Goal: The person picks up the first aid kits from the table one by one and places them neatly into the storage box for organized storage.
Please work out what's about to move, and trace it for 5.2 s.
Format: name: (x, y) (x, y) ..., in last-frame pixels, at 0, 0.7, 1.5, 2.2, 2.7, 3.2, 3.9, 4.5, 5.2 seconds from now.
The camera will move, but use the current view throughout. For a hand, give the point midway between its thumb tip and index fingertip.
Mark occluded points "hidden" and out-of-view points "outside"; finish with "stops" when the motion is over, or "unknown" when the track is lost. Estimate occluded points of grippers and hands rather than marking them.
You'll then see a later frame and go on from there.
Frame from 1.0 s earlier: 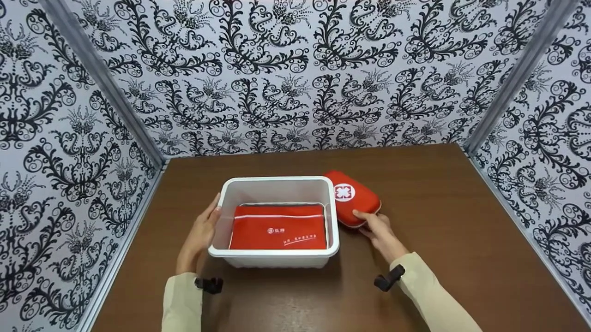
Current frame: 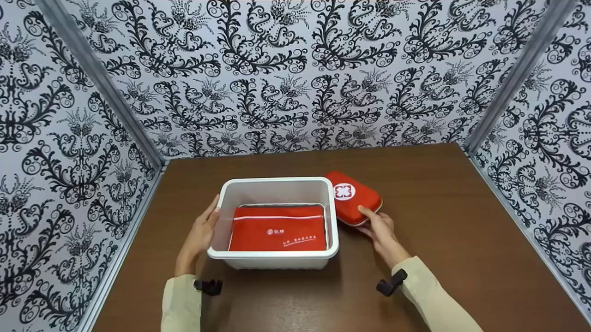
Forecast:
red hard-shell first aid kit with round white logo: (348, 196) (348, 185) (354, 171) (340, 169) (321, 179) (313, 185) (288, 192) (275, 208) (266, 221)
right hand: (363, 209) (365, 202) (373, 189) (364, 189) (352, 196) (346, 197) (324, 194) (307, 202) (295, 211)

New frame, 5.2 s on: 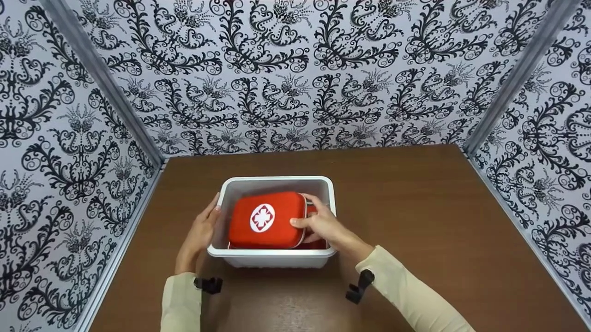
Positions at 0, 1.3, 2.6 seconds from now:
right hand: (296, 210) (298, 218) (294, 236)

